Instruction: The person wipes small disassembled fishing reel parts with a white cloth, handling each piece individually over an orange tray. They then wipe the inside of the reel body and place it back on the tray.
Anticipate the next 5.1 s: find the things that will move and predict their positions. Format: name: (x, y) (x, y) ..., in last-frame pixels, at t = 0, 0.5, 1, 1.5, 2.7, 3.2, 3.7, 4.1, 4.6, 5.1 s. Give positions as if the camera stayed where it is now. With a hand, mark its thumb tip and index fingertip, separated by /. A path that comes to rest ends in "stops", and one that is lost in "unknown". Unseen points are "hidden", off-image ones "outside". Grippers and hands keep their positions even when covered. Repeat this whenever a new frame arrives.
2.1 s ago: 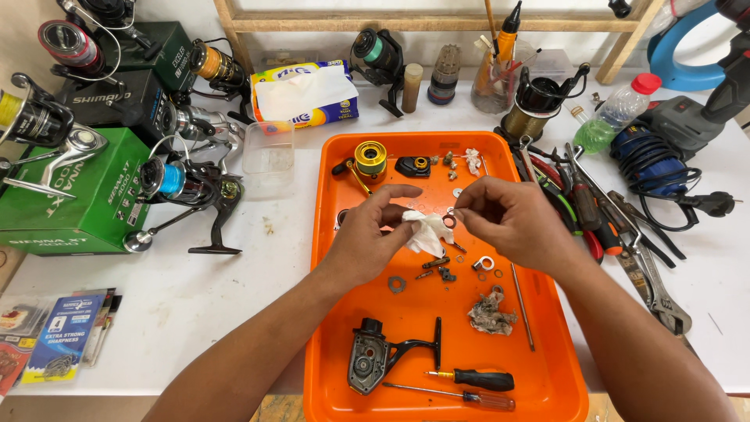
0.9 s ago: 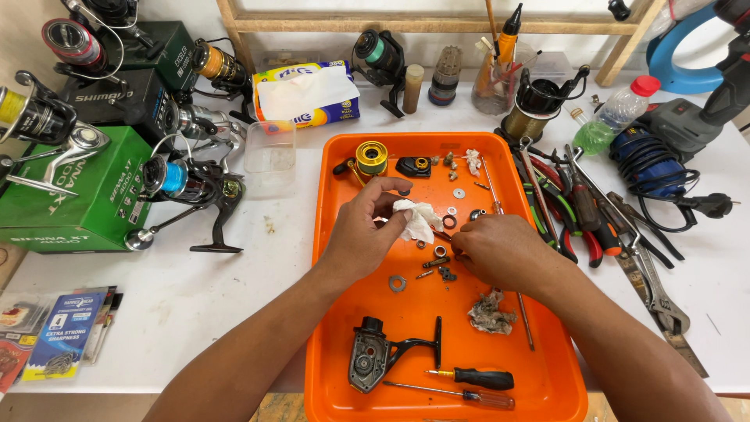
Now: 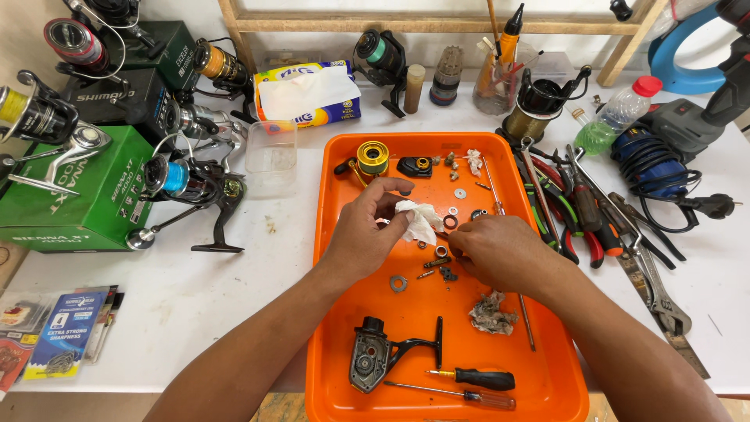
white tissue cloth: (420, 222) (424, 229) (436, 237) (433, 235) (432, 230) (432, 226) (426, 218) (424, 212) stops
thin whitish washer: hidden (435, 220) hidden hidden hidden hidden (476, 250) stops
left hand: (407, 216)/(410, 190) (413, 224)/(419, 195) (423, 242)/(431, 196) (410, 243)/(430, 190) (430, 223)/(425, 193) (424, 224)/(421, 195) (409, 212)/(404, 194) (406, 203)/(399, 188) stops
right hand: (468, 261)/(467, 258) (442, 229)/(442, 225) (448, 222)/(446, 216) (444, 226)/(444, 221) (428, 247)/(434, 219) (437, 236)/(436, 227) (498, 270)/(494, 260) (485, 272)/(480, 261) (505, 248)/(495, 238) (500, 244)/(489, 236)

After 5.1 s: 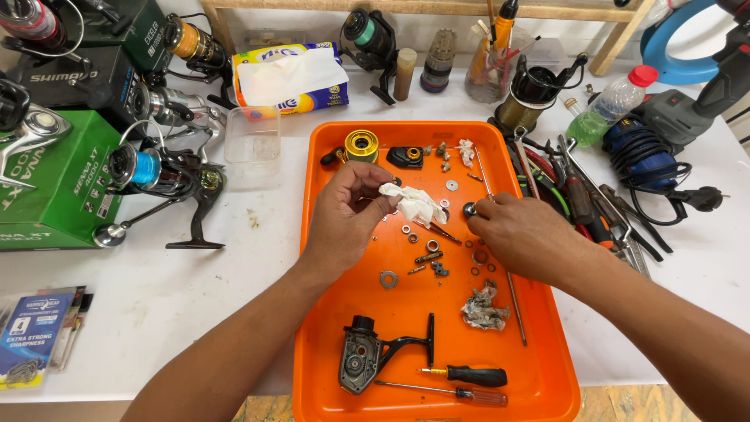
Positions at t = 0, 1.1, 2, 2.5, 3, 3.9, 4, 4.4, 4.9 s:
dirty crumpled gray tissue: (484, 307) (480, 316) (449, 245) (449, 268) (455, 251) (478, 327) (491, 337) (465, 279) (469, 306)
right hand: (493, 237)/(482, 229) (489, 324)/(474, 305) (461, 256)/(459, 258) (462, 279)/(464, 285) (466, 258)/(465, 258) (481, 323)/(500, 336) (494, 335)/(498, 342) (471, 282)/(467, 275) (475, 308)/(474, 304)

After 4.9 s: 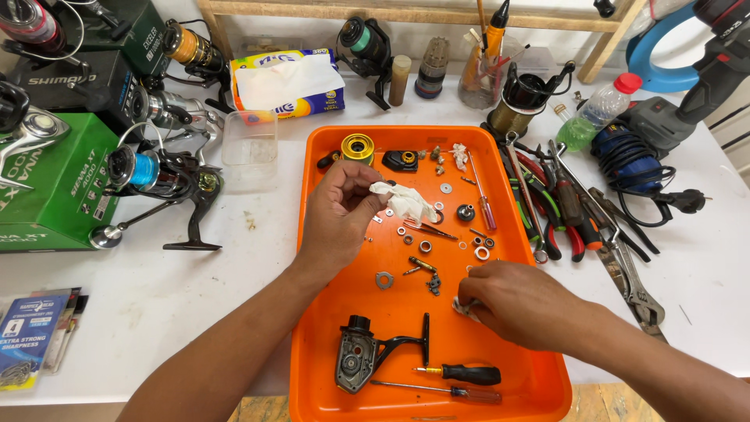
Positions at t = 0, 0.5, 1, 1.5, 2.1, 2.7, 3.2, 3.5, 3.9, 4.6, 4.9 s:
white tissue cloth: (407, 202) (404, 201) (400, 198) (401, 198) (399, 195) (410, 205) (407, 213) (415, 221) (416, 213) (416, 223) (416, 223)
dirty crumpled gray tissue: (463, 307) (456, 284) (426, 242) (441, 264) (431, 255) (484, 318) stops
left hand: (386, 197)/(379, 182) (389, 197)/(382, 180) (385, 195)/(380, 178) (385, 194)/(380, 177) (381, 194)/(377, 178) (393, 199)/(387, 177) (405, 210)/(393, 191) (406, 216)/(399, 190) (403, 216)/(399, 182) (400, 213)/(404, 189) (406, 221)/(404, 188)
right hand: (468, 309)/(467, 305) (469, 289)/(466, 289) (435, 244)/(430, 242) (449, 262)/(450, 265) (439, 254)/(439, 254) (468, 308)/(477, 304) (411, 212)/(409, 200) (417, 226)/(418, 218) (423, 217)/(425, 206) (429, 209)/(426, 204) (430, 210)/(429, 200)

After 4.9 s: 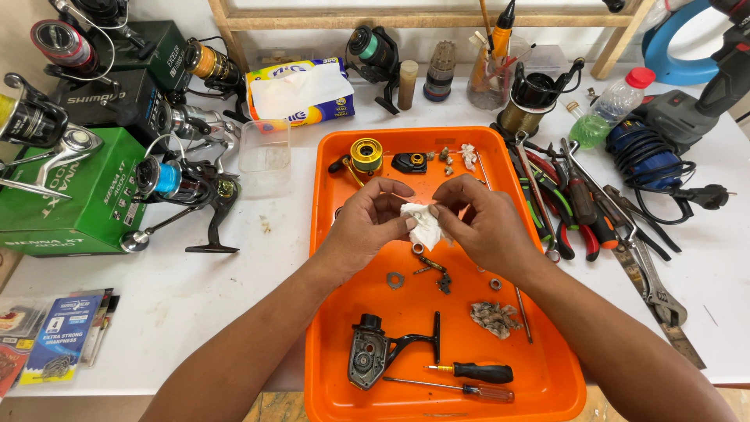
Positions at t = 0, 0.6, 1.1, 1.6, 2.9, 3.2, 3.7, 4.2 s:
white tissue cloth: (423, 224) (425, 230) (410, 207) stops
left hand: (414, 222)/(411, 191) (418, 227)/(413, 197) (401, 205)/(395, 184) stops
right hand: (437, 212)/(435, 201) (431, 218)/(429, 212) (470, 249)/(469, 251) (497, 259)/(496, 255) (489, 270)/(485, 263) stops

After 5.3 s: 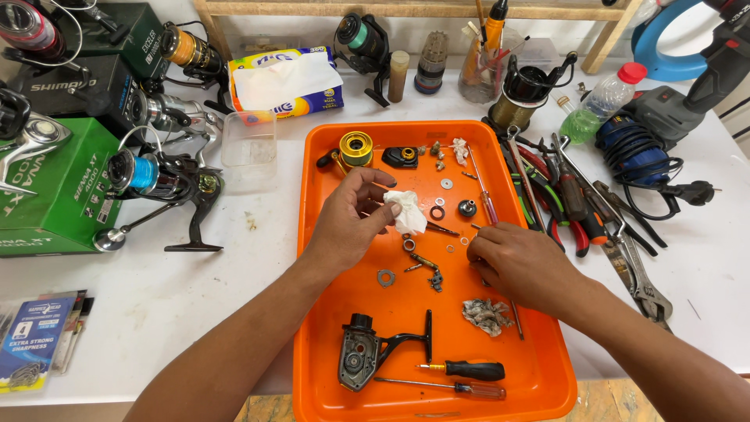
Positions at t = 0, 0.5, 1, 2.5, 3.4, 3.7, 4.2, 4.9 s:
white tissue cloth: (405, 212) (412, 222) (417, 226) (422, 229) (412, 240) (417, 232) (416, 228) (412, 227)
left hand: (396, 210)/(391, 183) (405, 222)/(413, 197) (404, 228)/(412, 194) (416, 232)/(414, 190) (416, 228)/(406, 212) (419, 226)/(412, 195) (415, 223)/(417, 220) (413, 218)/(414, 218)
right hand: (478, 267)/(476, 260) (422, 215)/(425, 207) (426, 218)/(429, 211) (428, 221)/(430, 216) (414, 249)/(415, 219) (420, 236)/(421, 229) (421, 236)/(423, 223) (420, 234)/(419, 222)

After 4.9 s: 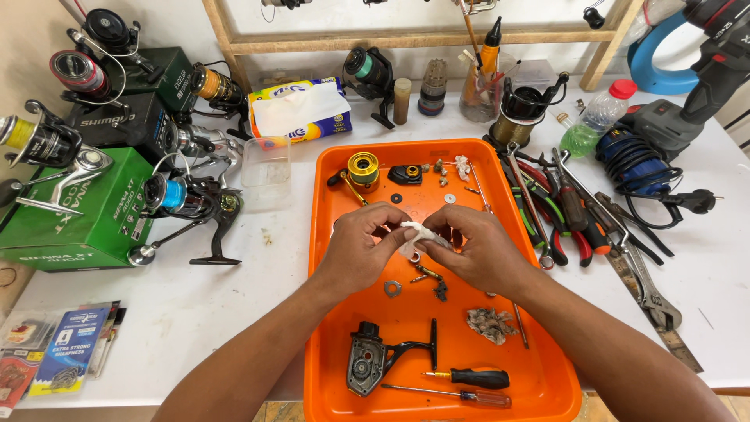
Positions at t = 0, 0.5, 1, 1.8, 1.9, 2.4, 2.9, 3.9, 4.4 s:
white tissue cloth: (414, 238) (414, 238) (413, 240) (417, 242) (418, 242) (424, 250) (422, 243) (411, 228) (412, 227)
thin metal washer: hidden hidden hidden hidden hidden hidden (433, 228) (462, 268) (461, 271)
left hand: (414, 229)/(415, 229) (411, 223)/(414, 223) (408, 225)/(410, 207) (406, 238)/(413, 208) (409, 238)/(414, 206) (413, 245)/(414, 193) (407, 237)/(408, 197) (393, 221)/(395, 195) (396, 216)/(397, 199)
right hand: (421, 245)/(420, 234) (423, 243)/(423, 234) (429, 234)/(426, 227) (436, 228)/(430, 215) (437, 228)/(433, 210) (428, 240)/(423, 235) (439, 225)/(436, 219) (467, 262)/(466, 261) (502, 267)/(500, 264)

